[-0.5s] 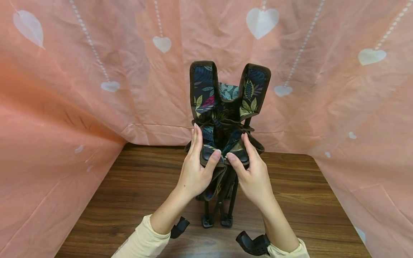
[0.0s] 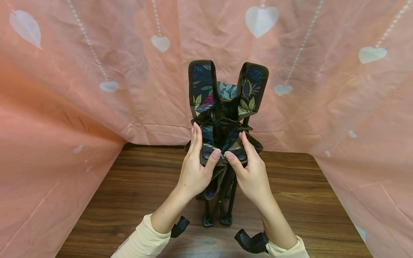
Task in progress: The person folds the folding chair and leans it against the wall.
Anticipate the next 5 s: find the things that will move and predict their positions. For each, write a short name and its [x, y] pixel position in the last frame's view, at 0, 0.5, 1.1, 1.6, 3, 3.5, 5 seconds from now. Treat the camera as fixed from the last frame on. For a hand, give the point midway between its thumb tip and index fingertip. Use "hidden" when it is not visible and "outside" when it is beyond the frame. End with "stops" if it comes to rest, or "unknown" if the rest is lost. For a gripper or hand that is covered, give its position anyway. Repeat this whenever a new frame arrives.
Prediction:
right hand: [238, 141] [238, 141] [237, 142] [237, 142] [242, 147] [245, 155] [246, 188]

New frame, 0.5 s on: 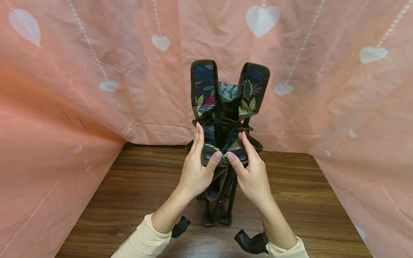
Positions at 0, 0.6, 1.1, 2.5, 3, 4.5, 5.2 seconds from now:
right hand: [239, 141] [238, 142] [238, 142] [243, 148] [246, 155] [247, 188] [237, 204]

